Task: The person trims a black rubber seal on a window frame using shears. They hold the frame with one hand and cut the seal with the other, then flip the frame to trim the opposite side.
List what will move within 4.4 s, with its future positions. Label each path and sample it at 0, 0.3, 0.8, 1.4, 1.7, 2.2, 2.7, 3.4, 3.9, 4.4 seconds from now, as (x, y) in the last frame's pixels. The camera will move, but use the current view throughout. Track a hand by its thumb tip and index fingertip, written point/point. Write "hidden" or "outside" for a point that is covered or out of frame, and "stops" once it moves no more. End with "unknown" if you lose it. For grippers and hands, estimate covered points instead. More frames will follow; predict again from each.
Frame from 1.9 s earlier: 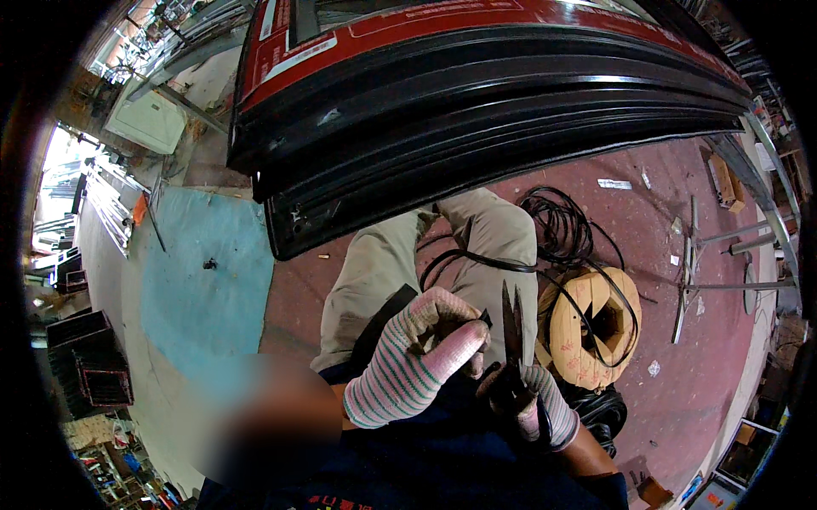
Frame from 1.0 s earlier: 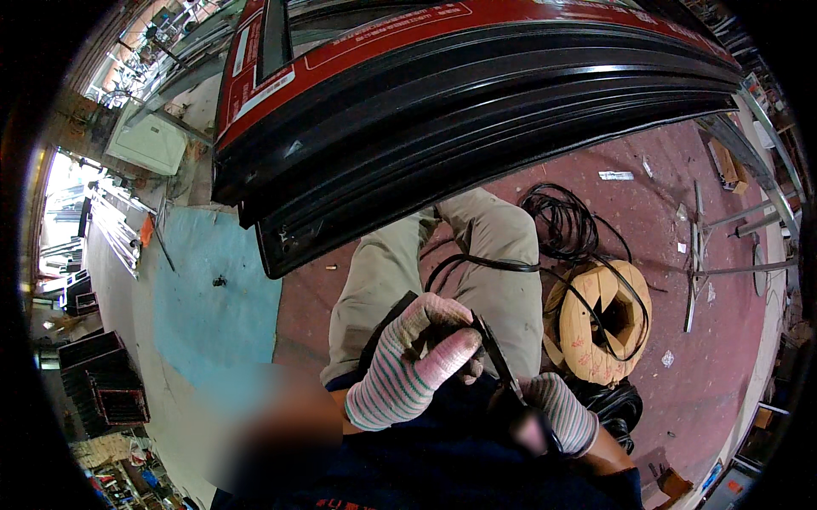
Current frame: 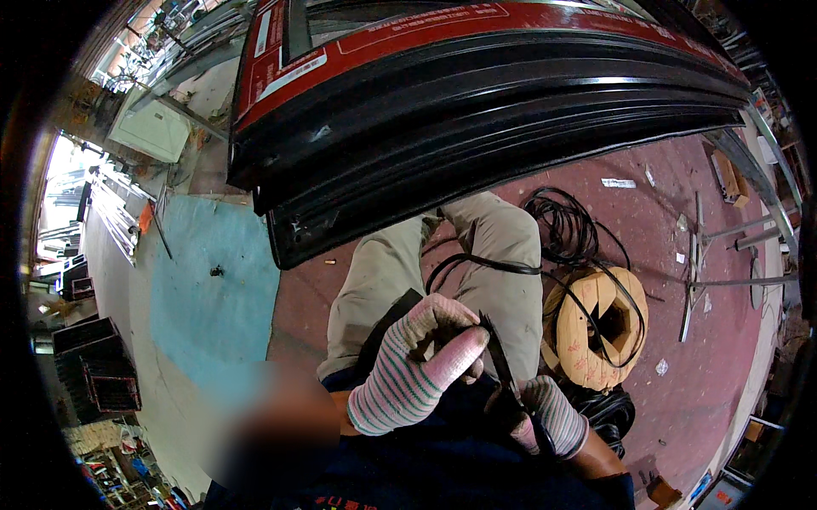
metal shears with black handles: (509, 382) (509, 384) (531, 365) (534, 300) (523, 196) (482, 39) (470, 55) stops
black window frame with red tape: (472, 70) (472, 70) (472, 70) (472, 70) (472, 70) (472, 70) (472, 70) (472, 70) (499, 46) (498, 46)
black rubber seal strip: (449, 261) (449, 262) (459, 262) (432, 254) hidden hidden hidden (289, 239) (350, 131) (322, 143)
left hand: (475, 335)/(471, 328) (476, 337)/(472, 330) (464, 341)/(472, 331) (458, 338)/(471, 327) (446, 327)/(455, 316) (446, 309)/(456, 286) (425, 297)/(432, 267) (259, 290)/(234, 258) (257, 106)/(304, 35) (272, 167)/(322, 31)
right hand: (495, 423)/(487, 414) (494, 422)/(490, 422) (501, 411)/(493, 399) (504, 329)/(526, 320) (517, 236)/(516, 225) (544, 142)/(535, 139) (478, 261)/(475, 249) (392, 215)/(500, 187) (384, 142)/(403, 68) (371, 161)/(406, 87)

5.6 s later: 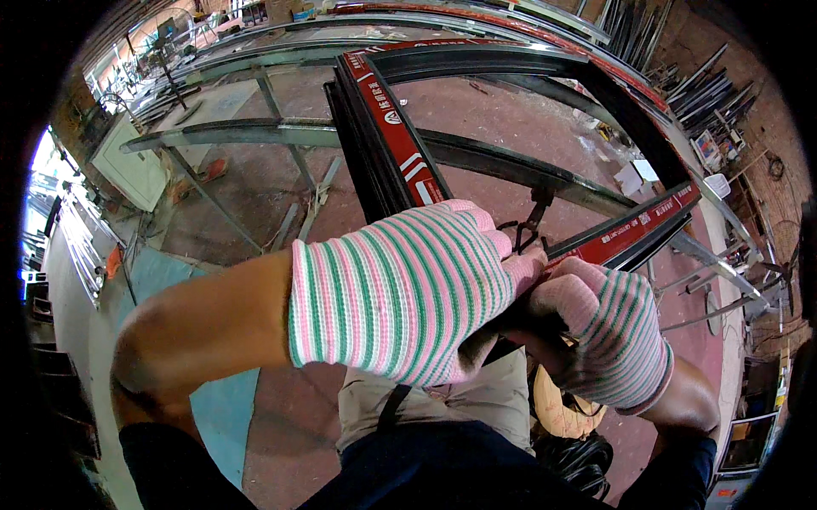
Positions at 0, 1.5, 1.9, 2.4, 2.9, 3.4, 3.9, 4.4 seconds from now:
black window frame with red tape: (513, 185) (514, 179) (513, 179) (514, 181) (511, 180) (513, 174) (509, 171) (523, 161)
black rubber seal strip: (511, 321) (502, 322) (500, 325) (510, 321) (570, 304) (555, 294) (588, 263) (585, 252)
left hand: (477, 340)/(513, 256) (449, 324)/(485, 242) (451, 328)/(481, 243) (445, 332)/(491, 252) (495, 329)/(498, 247) (495, 308)/(533, 231) (455, 299)/(511, 231) (428, 269)/(488, 211)
right hand: (512, 341)/(541, 310) (525, 341)/(523, 320) (534, 340)/(516, 325) (550, 327)/(535, 302) (601, 320)/(609, 254) (593, 293)/(590, 236) (647, 241)/(644, 203) (635, 228)/(635, 202)

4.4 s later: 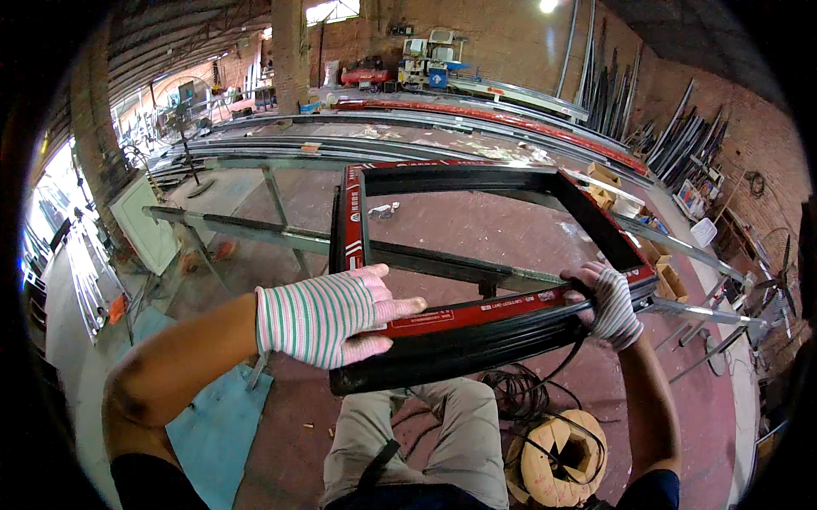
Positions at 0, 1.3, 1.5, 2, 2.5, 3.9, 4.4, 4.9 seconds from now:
black window frame with red tape: (485, 258) (453, 230) (485, 240) (474, 236) (463, 232) stops
black rubber seal strip: (511, 326) (477, 301) (538, 292) (537, 283) (527, 282) (521, 278) (527, 278) (530, 278)
left hand: (379, 343)/(422, 301) (338, 270)/(362, 244) (325, 271)/(353, 244) (337, 271)/(350, 243) (339, 263)/(350, 240) (367, 261)/(361, 238) (383, 265)/(373, 244) (408, 268)/(394, 247)
right hand: (566, 300)/(568, 277) (540, 334)/(540, 301) (608, 321)/(607, 292) (637, 277)/(631, 271) (638, 279)/(630, 276) (626, 280)/(618, 281) stops

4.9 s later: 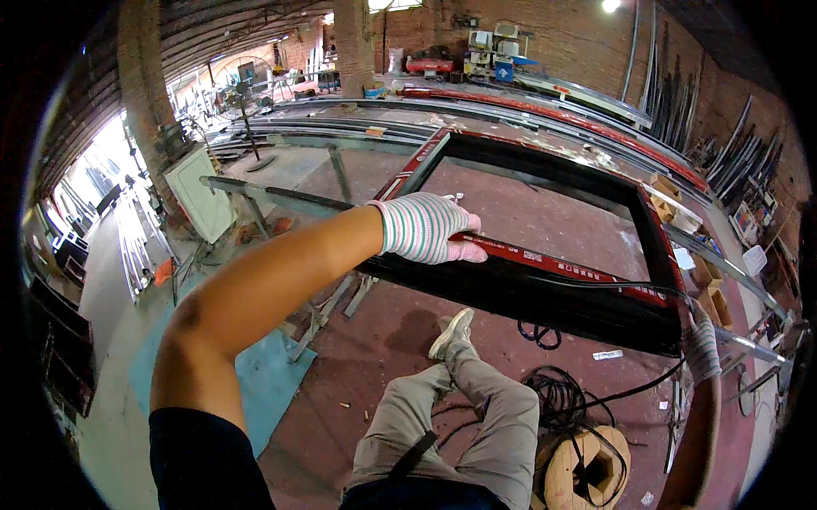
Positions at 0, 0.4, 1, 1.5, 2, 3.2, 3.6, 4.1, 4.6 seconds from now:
black window frame with red tape: (534, 232) (538, 231) (522, 230) (521, 225) (524, 225) (532, 228) (542, 233) (551, 232) (552, 233)
black rubber seal strip: (597, 284) (604, 285) (623, 286) (626, 291) (628, 293) (631, 292) (638, 295) (635, 306) (642, 309)
left hand: (482, 259)/(468, 236) (505, 263)/(487, 242) (557, 275)/(531, 253) (554, 277)/(529, 257) (537, 269)/(519, 252) (563, 281)/(539, 255) (562, 280)/(537, 253) (575, 283)/(551, 261) (598, 291)/(570, 269)
right hand: (683, 300)/(677, 298) (683, 301)/(680, 302) (687, 300)/(680, 296) (695, 304)/(691, 289) (699, 304)/(694, 299) (680, 305)/(682, 306) (676, 305)/(677, 306) (664, 330)/(674, 307) (663, 329)/(682, 289)

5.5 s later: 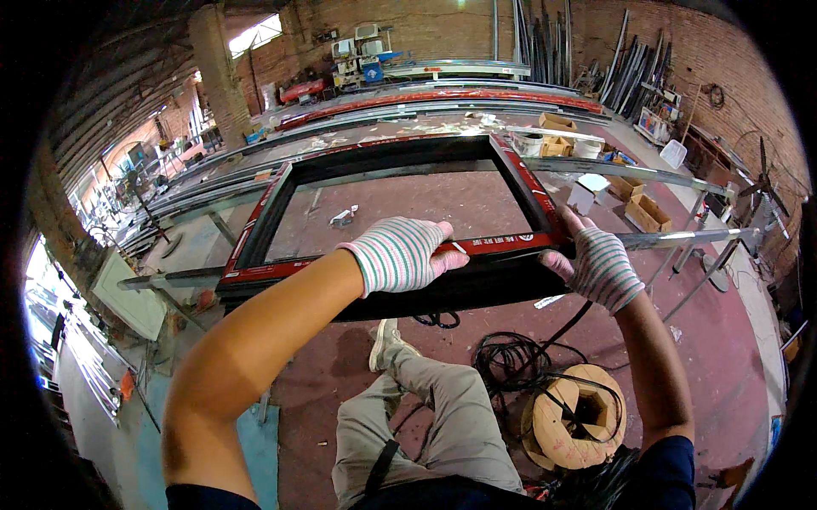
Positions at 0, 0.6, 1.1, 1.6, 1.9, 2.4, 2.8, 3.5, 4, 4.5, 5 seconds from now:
black window frame with red tape: (396, 219) (390, 222) (387, 222) (379, 224) (376, 225) (373, 225) (375, 228) (368, 222) (385, 219) (396, 214) (439, 207)
black rubber seal strip: (511, 258) (498, 258) (511, 256) (486, 260) (479, 261) (481, 259) (479, 259) (515, 256) (545, 246) (568, 242) (624, 220)
left hand: (463, 260)/(436, 244) (439, 263)/(417, 247) (461, 259)/(430, 245) (393, 269)/(385, 249) (389, 269)/(382, 249) (387, 267)/(367, 253) (338, 274)/(338, 251) (260, 291)/(250, 258) (368, 293)/(346, 241) (408, 290)/(375, 244) (440, 262)/(426, 242)
right hand: (537, 263)/(564, 204) (538, 257)/(564, 203) (542, 251)/(566, 204) (549, 248)/(567, 206) (549, 247)/(567, 205) (555, 243)/(570, 205) (562, 243)/(572, 205) (582, 260)/(587, 210) (597, 247)/(603, 209) (607, 236)/(609, 204) (633, 225)/(632, 184)

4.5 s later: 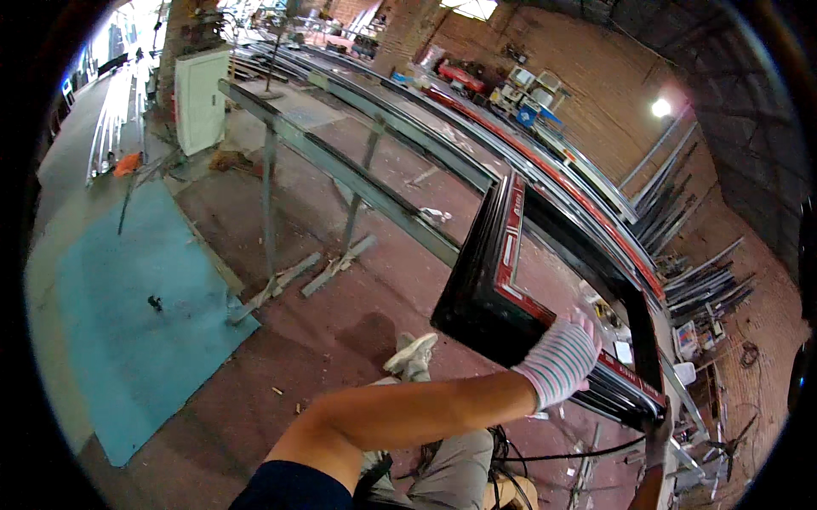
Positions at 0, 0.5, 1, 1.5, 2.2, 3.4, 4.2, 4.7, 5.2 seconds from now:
metal shears with black handles: (532, 396) (532, 396) (532, 396) (532, 396) (532, 396) hidden hidden (494, 417) outside
black window frame with red tape: (562, 300) (575, 312) (572, 310) (560, 293) (587, 311) (586, 329) stops
black rubber seal strip: (625, 402) (654, 409) (652, 411) (630, 403) (592, 424) (608, 434) (597, 436) (587, 438) (591, 442)
left hand: (583, 384)/(588, 337) (610, 380)/(610, 360) (608, 379)/(607, 361) (575, 360)/(561, 312) (603, 365)/(598, 349) (616, 441)/(632, 429) (587, 473)/(570, 469) (576, 476)/(564, 460) (598, 473)/(606, 468)
right hand: (652, 416)/(665, 397) (657, 417)/(675, 391) (656, 418)/(673, 395) (632, 429)/(656, 400) (595, 445)/(613, 427) (611, 459)/(616, 441) (493, 433)/(512, 419) (485, 414)/(499, 405) outside

